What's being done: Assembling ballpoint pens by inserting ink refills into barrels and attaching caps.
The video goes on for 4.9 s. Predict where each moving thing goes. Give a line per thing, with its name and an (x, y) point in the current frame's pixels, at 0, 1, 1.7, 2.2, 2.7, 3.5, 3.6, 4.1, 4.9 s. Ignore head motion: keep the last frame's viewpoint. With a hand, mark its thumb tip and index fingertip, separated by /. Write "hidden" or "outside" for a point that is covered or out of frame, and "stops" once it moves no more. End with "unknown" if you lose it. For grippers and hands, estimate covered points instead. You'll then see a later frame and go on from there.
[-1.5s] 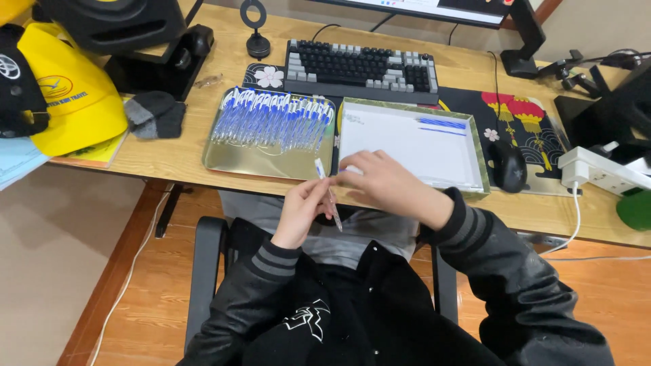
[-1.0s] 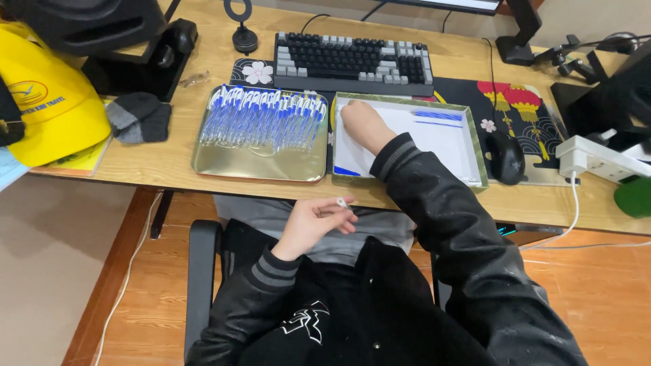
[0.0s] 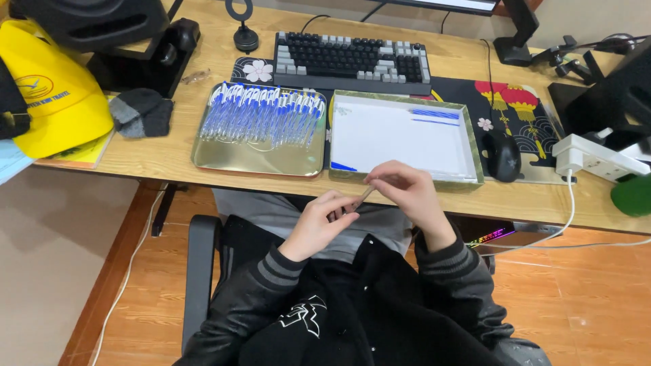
black computer mouse: (501, 157) (501, 157) (501, 157) (501, 157) (501, 157) (500, 149) (496, 147) stops
left hand: (356, 216)/(359, 199) (353, 211)/(361, 191) stops
right hand: (370, 184)/(368, 176) (378, 189)/(379, 179) (369, 188)/(372, 180) (369, 192)/(374, 184) (369, 193)/(366, 186) (486, 140)/(508, 125) (481, 141)/(499, 126) (482, 138)/(491, 128) (478, 135)/(487, 123)

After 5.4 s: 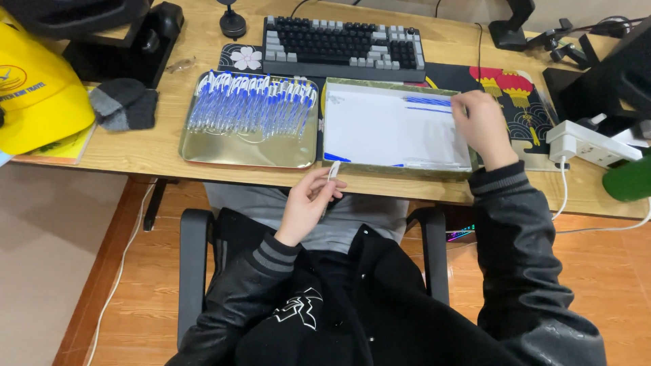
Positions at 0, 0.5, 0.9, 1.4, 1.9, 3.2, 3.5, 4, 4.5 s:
clear pen barrel with white top: (331, 179) (335, 181) (335, 192) (328, 195) (325, 194) (315, 188) (304, 182) (307, 181) (322, 189)
blue ink refill: (428, 110) (420, 115) (401, 124) (380, 155) (362, 166) hidden hidden hidden hidden
small blue pen cap: hidden hidden hidden hidden hidden hidden (332, 155) (332, 149) (341, 170)
left hand: (332, 184)/(333, 168) (337, 190)/(337, 164) (340, 195)/(344, 170) (338, 189)/(339, 179) (341, 189)/(341, 177) (329, 181)/(329, 171) (316, 174)/(320, 163) (318, 174)/(323, 165) (330, 181)/(333, 172)
right hand: (451, 104)/(450, 101) (420, 119)/(424, 114) (411, 126)/(399, 115) (371, 161)/(367, 154) (357, 169)/(352, 164) (358, 123)/(352, 129) (335, 152)/(331, 149) (333, 151)/(329, 149) (342, 170)/(340, 154)

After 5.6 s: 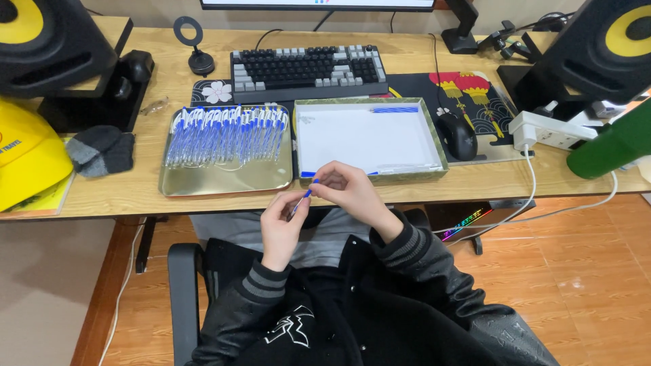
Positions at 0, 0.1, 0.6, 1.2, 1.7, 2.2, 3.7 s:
small blue pen cap: (310, 189) (310, 190) (308, 192) (306, 199) (296, 188) (296, 191) (281, 185)
left hand: (309, 198)/(306, 193) (308, 199)/(307, 192) (308, 200)/(307, 192) (310, 203)/(298, 184) (299, 201)/(294, 179) (293, 199)/(296, 183) (278, 195)/(280, 178)
right hand: (312, 188)/(312, 178) (313, 188)/(314, 179) (308, 198)/(309, 189) (307, 198)/(306, 195) (362, 147)/(357, 150) (440, 135)/(453, 113) (446, 134)/(459, 115)

